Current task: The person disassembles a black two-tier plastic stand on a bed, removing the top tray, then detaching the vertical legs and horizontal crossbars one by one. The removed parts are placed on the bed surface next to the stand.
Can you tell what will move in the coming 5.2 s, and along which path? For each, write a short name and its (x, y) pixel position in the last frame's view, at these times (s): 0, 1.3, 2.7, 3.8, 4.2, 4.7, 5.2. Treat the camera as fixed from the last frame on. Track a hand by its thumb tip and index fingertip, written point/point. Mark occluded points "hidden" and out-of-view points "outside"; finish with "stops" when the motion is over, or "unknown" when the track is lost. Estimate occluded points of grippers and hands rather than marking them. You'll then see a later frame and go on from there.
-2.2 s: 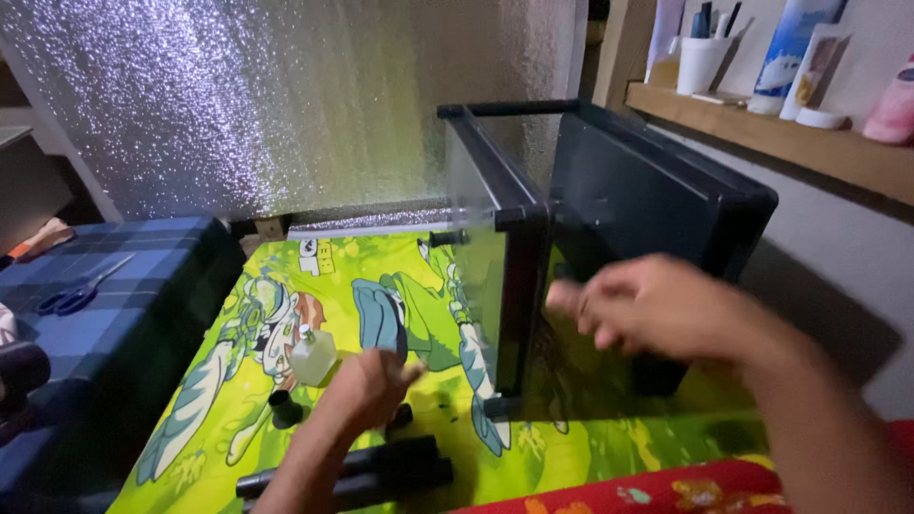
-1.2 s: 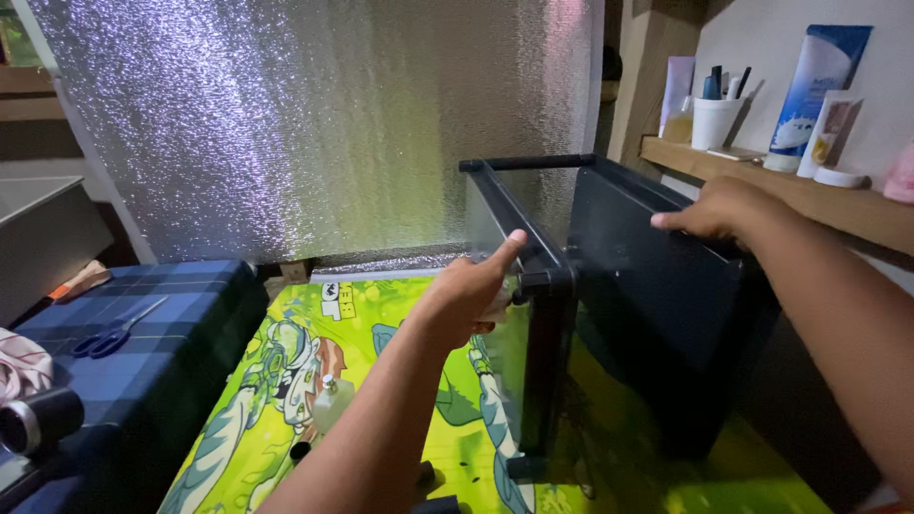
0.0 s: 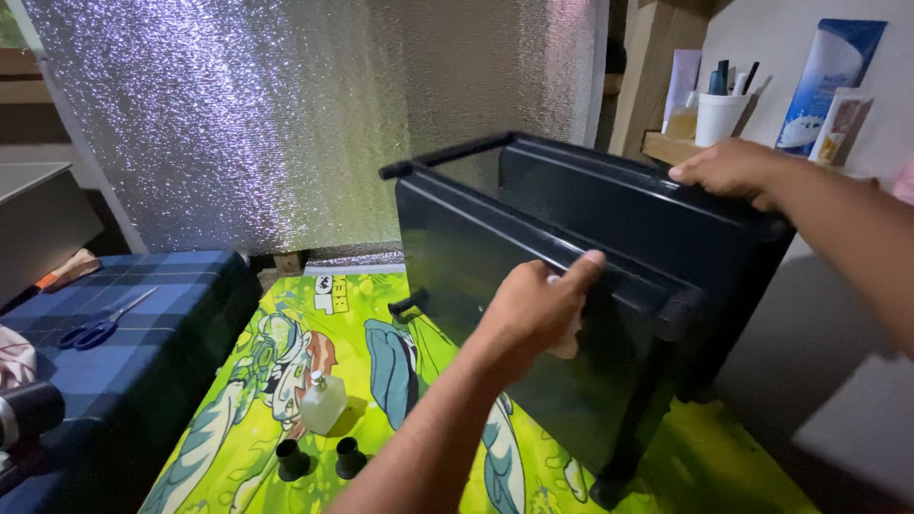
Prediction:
black plastic tray: (514, 314) (529, 325) (534, 311) (546, 298) (539, 303) (543, 306) (546, 281)
black stand tray with leg: (643, 250) (655, 253) (637, 230) (566, 183) (562, 185) (563, 189) (532, 167)
black plastic tube: (461, 148) (472, 160) (477, 150) (419, 168) (418, 169) (422, 169) (405, 158)
crumpled white tissue: (567, 340) (450, 266) hidden (376, 250) (366, 235) (365, 234) (375, 237)
left hand: (598, 255)/(585, 297) (468, 199)/(450, 230) (412, 182)/(414, 187) (383, 187)/(379, 223) (384, 225)/(396, 204) (391, 193)/(390, 209) (386, 190)/(394, 209)
right hand: (675, 175)/(682, 175) (653, 196)/(711, 183) (660, 291)/(676, 291) (756, 225)/(755, 226) (727, 231)/(731, 249) (688, 238)/(735, 271) (661, 216)/(700, 219)

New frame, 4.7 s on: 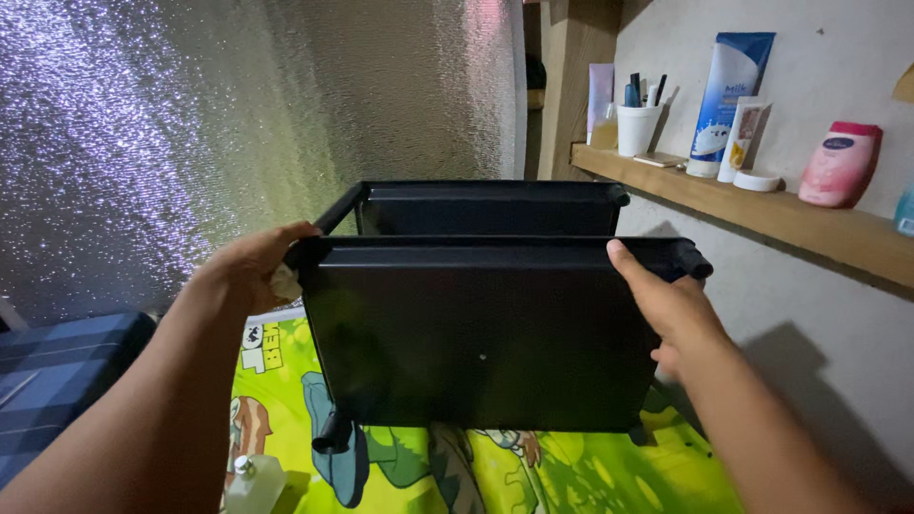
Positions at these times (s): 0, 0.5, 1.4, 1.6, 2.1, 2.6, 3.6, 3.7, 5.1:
black plastic tray: (486, 337) (486, 310) (489, 312) (489, 311) (496, 309) (502, 299) (519, 321) (519, 321) (512, 308)
black stand tray with leg: (490, 214) (455, 195) (411, 218) (408, 219) (408, 217) (383, 261) (365, 312) (365, 312) (357, 312)
black plastic tube: (337, 208) (317, 198) (319, 232) (320, 235) (319, 229) (344, 240) (404, 282) stops
crumpled white tissue: (286, 283) (298, 283) (344, 311) (319, 301) (344, 269) (401, 270) (313, 334) (304, 327) (327, 334)
left hand: (311, 234)/(311, 252) (305, 231)/(316, 251) (347, 235)/(359, 289) (322, 237)/(343, 287) (355, 233)/(359, 247) (386, 227)/(390, 241) (283, 259)/(256, 298) (286, 254)/(268, 291) (324, 261)/(321, 299)
right hand: (615, 251)/(664, 275) (588, 231)/(625, 228) (448, 224)/(524, 270) (450, 222)/(542, 276) (428, 226)/(532, 265) (473, 215)/(482, 226) (538, 242)/(548, 244) (525, 256)/(545, 250) (519, 304)/(535, 269)

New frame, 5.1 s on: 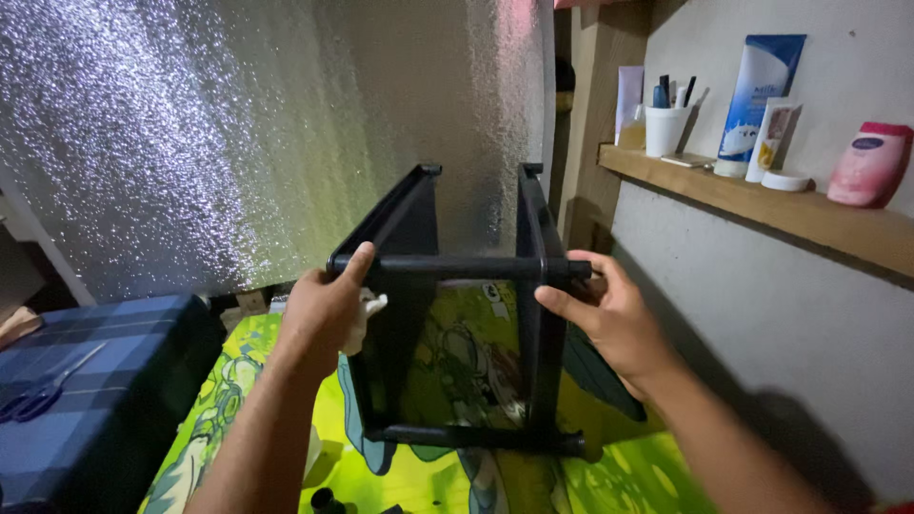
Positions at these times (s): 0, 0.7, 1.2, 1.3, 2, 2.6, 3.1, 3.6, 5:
black plastic tray: (540, 300) (540, 294) (528, 282) (527, 273) (537, 228) (533, 255) (530, 262) (535, 262) (550, 302)
black stand tray with leg: (393, 297) (382, 287) (377, 278) (380, 270) (377, 236) (380, 256) (371, 262) (374, 265) (373, 306)
black plastic tube: (443, 267) (428, 259) (413, 210) (414, 180) (425, 111) (417, 134) (405, 144) (413, 146) (428, 201)
crumpled white tissue: (364, 317) (537, 481) (544, 445) (542, 428) (533, 404) (527, 471) (521, 475) (518, 464) (507, 472)
left hand: (365, 249)/(359, 285) (552, 411)/(514, 390) (535, 366)/(521, 375) (537, 341)/(523, 352) (505, 332)/(498, 350) (516, 396)/(515, 413) (511, 402)/(515, 429) (516, 395)/(526, 419) (497, 418)/(524, 437)
right hand: (547, 295)/(563, 264) (556, 449)/(572, 430) (562, 405)/(560, 396) (571, 378)/(566, 373) (569, 370)/(569, 356) (561, 406)/(557, 410) (555, 413)/(556, 418) (580, 441)/(573, 425) (551, 394)/(601, 374)

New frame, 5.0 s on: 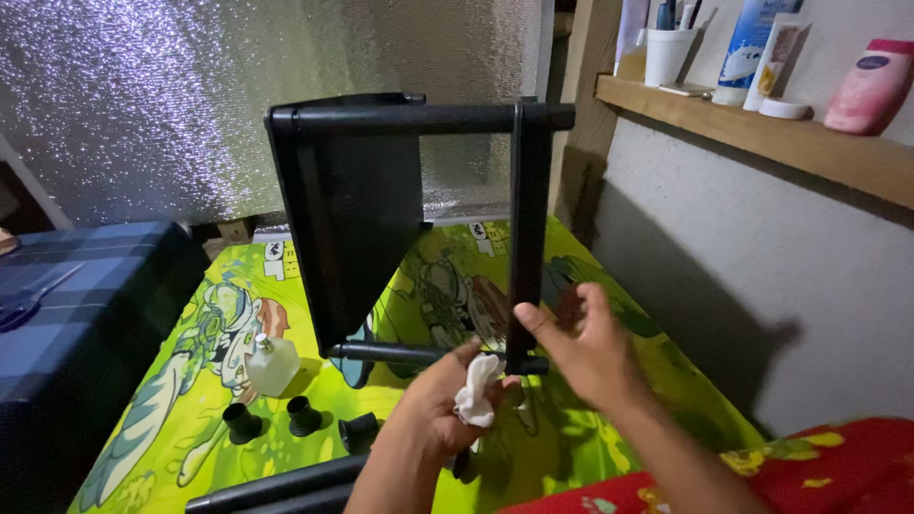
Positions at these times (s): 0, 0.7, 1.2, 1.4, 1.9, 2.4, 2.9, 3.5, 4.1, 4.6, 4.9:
black plastic tray: (528, 228) (537, 244) (534, 237) (530, 241) (535, 249) (537, 250) (535, 249) (535, 248) (532, 231) (543, 237) (543, 234)
black stand tray with leg: (350, 228) (365, 245) (368, 234) (364, 237) (372, 242) (371, 243) (370, 243) stops
black plastic tube: (407, 119) (433, 194) (434, 190) (432, 191) (441, 192) (441, 190) (436, 187) (435, 186) (435, 182) (446, 191) (444, 180)
crumpled white tissue: (478, 390) (472, 403) (328, 283) (322, 252) (331, 232) (332, 228) (326, 226) (325, 222) (333, 284) (441, 410) (461, 402)
left hand: (472, 341)/(496, 358) (469, 345)/(486, 363) (311, 219)/(290, 226) (314, 178)/(267, 177) (322, 164)/(343, 190) (307, 166)/(337, 186) (299, 165)/(336, 183) (308, 165)/(332, 180) (303, 219)/(309, 244) (428, 344)/(435, 376) (449, 347)/(469, 373)
right hand: (522, 314)/(574, 300) (523, 342)/(565, 344) (622, 186)/(642, 163) (520, 205)/(520, 154) (509, 211)/(506, 186) (514, 222)/(519, 187) (516, 217)/(525, 191) (515, 213)/(532, 185) (539, 232)/(609, 197) (516, 377)/(544, 379) (512, 356)/(547, 381)

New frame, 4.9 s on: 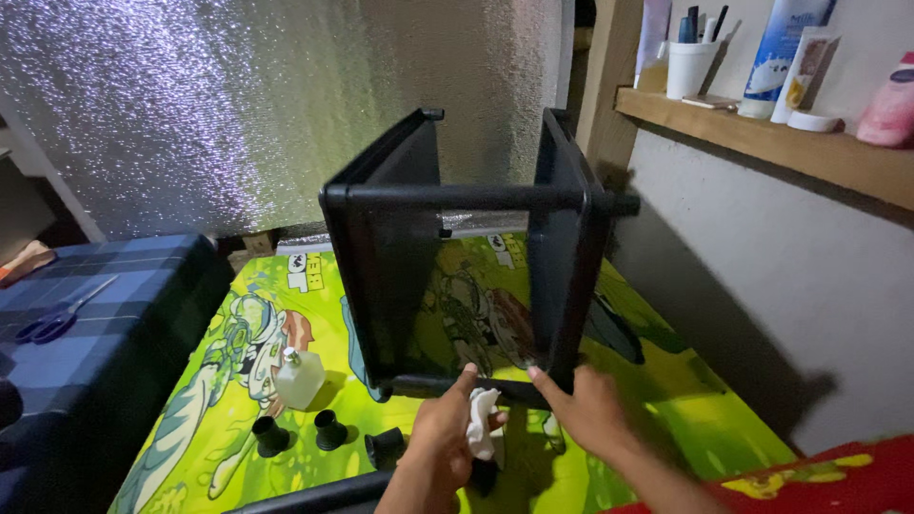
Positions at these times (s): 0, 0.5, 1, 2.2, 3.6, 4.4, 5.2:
black plastic tray: (564, 250) (557, 219) (562, 214) (588, 225) (678, 280) (666, 295) (598, 309)
black stand tray with leg: (383, 253) (372, 220) (379, 214) (376, 235) (389, 257) (389, 261) (384, 249)
black plastic tube: (464, 196) (436, 102) (447, 90) (434, 141) (456, 219) (459, 226) (460, 216)
crumpled white tissue: (481, 421) (486, 380) (490, 374) (478, 389) (473, 423) stops
left hand: (468, 365)/(488, 391) (465, 329)/(491, 347) (468, 327)/(492, 341) (460, 353)/(478, 360) (487, 398)/(489, 407) (468, 389)/(479, 416) (470, 381)/(478, 407)
right hand: (532, 374)/(567, 400) (528, 353)/(588, 320) (531, 367)/(520, 328) (539, 392)/(563, 365) (574, 377)/(577, 369) (555, 366)/(555, 358) (534, 372)/(535, 360)

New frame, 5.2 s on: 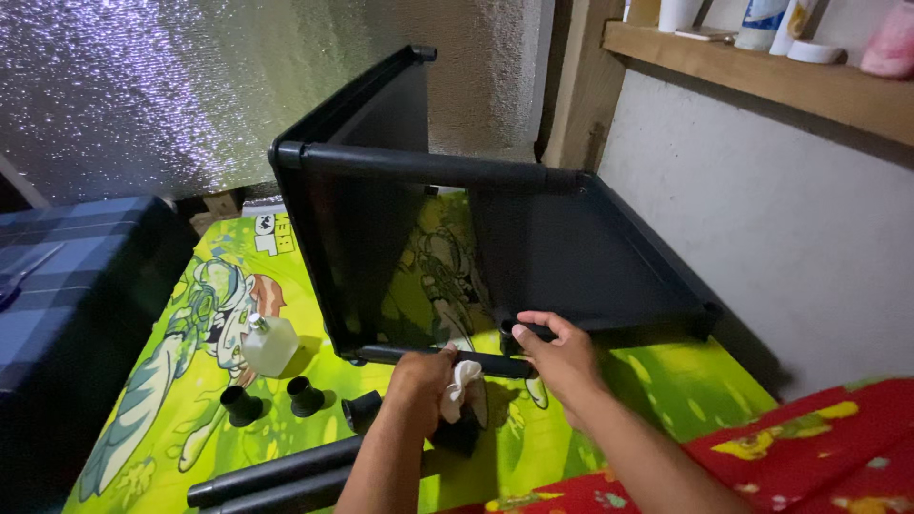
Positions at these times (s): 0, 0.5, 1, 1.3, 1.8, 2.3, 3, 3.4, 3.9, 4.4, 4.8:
black plastic tray: (583, 261) (600, 254) (572, 283) stops
black stand tray with leg: (354, 207) (360, 206) (366, 209) (366, 209) (370, 220) (374, 215) (374, 212) (370, 218) (366, 208) stops
black plastic tube: (436, 168) (438, 166) (451, 172) (451, 172) (454, 171) (456, 170) (456, 170) (456, 173) (496, 219) (454, 301) (393, 362)
crumpled white tissue: (460, 390) (464, 390) (390, 344) (309, 265) (342, 224) (343, 218) (344, 217) (340, 218) (339, 236) (352, 340) (306, 422)
left hand: (452, 343)/(461, 369) (457, 336)/(461, 375) (339, 255)/(384, 323) (255, 172)/(264, 211) (320, 129)/(315, 181) (325, 132)/(334, 179) (325, 131)/(335, 180) (318, 133)/(327, 178) (319, 146)/(301, 184) (344, 269)/(322, 283) (319, 352)/(309, 366)
right hand: (517, 332)/(518, 320) (516, 331)/(542, 314) (583, 291)/(586, 295) (642, 140)/(623, 177) (460, 192)/(465, 156) (477, 190)/(477, 162) (475, 192)/(479, 156) (488, 192)/(491, 158) (504, 244)/(515, 215) (462, 325)/(468, 293) (403, 393)/(408, 353)

